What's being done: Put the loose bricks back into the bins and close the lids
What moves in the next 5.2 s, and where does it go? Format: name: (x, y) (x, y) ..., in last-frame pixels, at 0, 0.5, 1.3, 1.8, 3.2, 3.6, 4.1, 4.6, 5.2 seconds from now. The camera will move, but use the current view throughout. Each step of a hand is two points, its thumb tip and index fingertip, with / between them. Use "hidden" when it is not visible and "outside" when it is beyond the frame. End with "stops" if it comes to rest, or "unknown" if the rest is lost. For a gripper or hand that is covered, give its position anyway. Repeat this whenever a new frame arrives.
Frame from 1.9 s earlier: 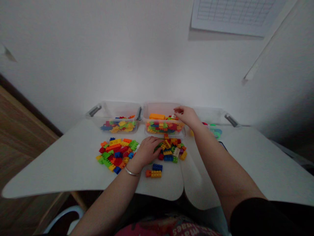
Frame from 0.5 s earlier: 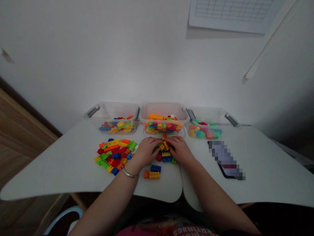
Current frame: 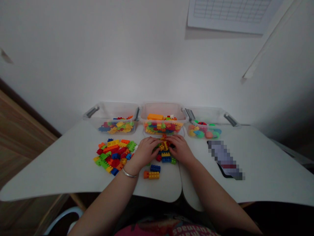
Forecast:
small red brick: hidden hidden (181, 123) (170, 113) hidden hidden hidden hidden hidden
long yellow brick: (165, 146) (163, 144) (159, 148) (159, 147) (159, 147) (165, 145) (181, 117) (167, 106) hidden
left hand: (158, 149)/(163, 142) (162, 148)/(162, 138) (161, 150)/(160, 146) (160, 150)/(158, 145) (160, 150)/(161, 136) (159, 147)/(161, 142) stops
right hand: (171, 147)/(165, 140) (169, 146)/(166, 142) (180, 126)/(182, 123) (168, 114)/(170, 113) (165, 150)/(160, 144) (169, 150)/(167, 145) (183, 122)/(181, 117) (170, 110)/(170, 106) (180, 122)/(177, 117)

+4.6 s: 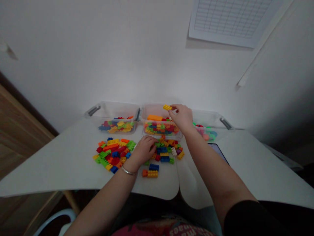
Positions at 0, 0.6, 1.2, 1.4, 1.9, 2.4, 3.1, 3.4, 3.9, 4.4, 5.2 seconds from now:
small yellow brick: (181, 155) (181, 155) (181, 155) (182, 153) (185, 152) (188, 146) (171, 109) hidden hidden hidden hidden
right hand: (169, 111)/(169, 108) (179, 122)/(176, 118) (179, 153)/(184, 150) (179, 155)/(182, 151) (181, 153)/(184, 151) (189, 143)/(189, 143) (168, 113)/(171, 106) (164, 117)/(167, 112) (172, 120)/(170, 115) (173, 147)/(170, 140) (174, 147)/(171, 143)

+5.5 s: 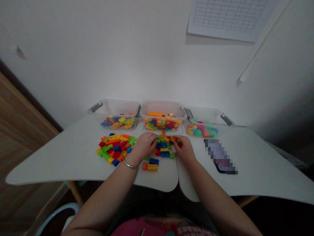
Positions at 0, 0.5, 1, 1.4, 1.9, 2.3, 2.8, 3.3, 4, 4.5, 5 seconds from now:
small yellow brick: (174, 140) (176, 138) (166, 143) (168, 143) (178, 110) hidden hidden hidden hidden hidden hidden
small orange brick: hidden hidden hidden (154, 143) (152, 142) (152, 141) (152, 140) (161, 143) (164, 142) (181, 109) hidden
left hand: (156, 141)/(159, 140) (155, 142)/(159, 140) (160, 145)/(162, 140) (159, 144)/(158, 142) (156, 142)/(156, 140) (156, 140)/(156, 137) (157, 140)/(157, 137) (159, 144)/(160, 133) (153, 141)/(155, 141) stops
right hand: (174, 141)/(173, 137) (177, 141)/(176, 134) (168, 146)/(165, 141) (168, 146)/(166, 142) (177, 112)/(178, 107) (169, 113)/(169, 113) (169, 129)/(165, 124) (163, 146)/(159, 139) (164, 145)/(165, 141) (180, 113)/(182, 107) (177, 115)/(175, 111)

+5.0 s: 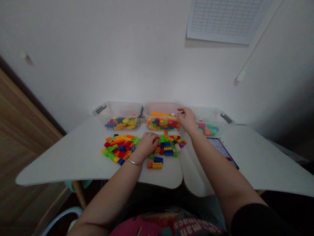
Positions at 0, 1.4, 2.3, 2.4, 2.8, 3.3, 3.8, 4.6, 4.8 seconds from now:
small dark blue brick: (167, 144) (167, 143) (174, 108) (173, 110) hidden hidden hidden hidden hidden
light blue brick: hidden hidden (167, 144) (167, 144) (167, 144) (167, 144) (167, 144) (170, 141) (176, 134)
right hand: (179, 114)/(177, 111) (166, 145)/(165, 142) (174, 110)/(174, 108) (173, 112)/(173, 110) (171, 112)/(172, 108) (171, 142)/(168, 139) (173, 147)/(169, 144) (176, 141)/(174, 142) (181, 136)/(180, 137)

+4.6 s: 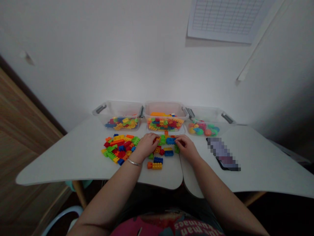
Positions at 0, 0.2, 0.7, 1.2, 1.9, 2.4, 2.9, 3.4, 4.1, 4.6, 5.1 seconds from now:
light blue brick: (170, 141) (176, 134) (175, 105) (158, 115) hidden hidden hidden hidden hidden hidden hidden
small yellow-orange brick: hidden hidden hidden hidden hidden hidden (171, 138) (173, 137) (178, 110) hidden hidden
right hand: (176, 141)/(174, 143) (181, 136)/(180, 137) (179, 107)/(178, 108) (166, 112)/(165, 112) (173, 132)/(168, 130) (170, 142)/(166, 133) (171, 140)/(170, 138) (172, 138)/(172, 138) (179, 109)/(181, 111) (183, 109)/(183, 110) (172, 140)/(170, 138)

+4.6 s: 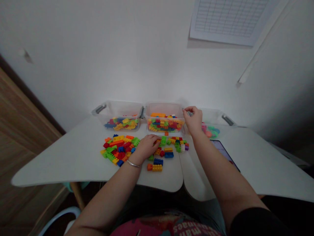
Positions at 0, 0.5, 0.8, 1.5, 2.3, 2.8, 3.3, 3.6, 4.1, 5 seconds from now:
small yellow brick: (173, 141) (173, 141) (173, 141) (173, 139) (169, 139) (172, 138) (182, 110) (173, 107) hidden hidden
left hand: (159, 141)/(161, 140) (160, 141)/(162, 139) (160, 141)/(161, 139) (160, 140)/(162, 138) (162, 143)/(163, 137) (160, 142)/(161, 137) (160, 140)/(159, 135) (160, 142)/(159, 138) (160, 142)/(161, 138) (162, 142)/(163, 134)
right hand: (184, 111)/(184, 111) (173, 142)/(171, 139) (173, 144)/(170, 138) (175, 141)/(174, 139) (174, 142)/(172, 143) (175, 142)/(174, 142) (184, 115)/(186, 113) (175, 110)/(176, 110) (176, 116)/(173, 115) (166, 145)/(163, 140)

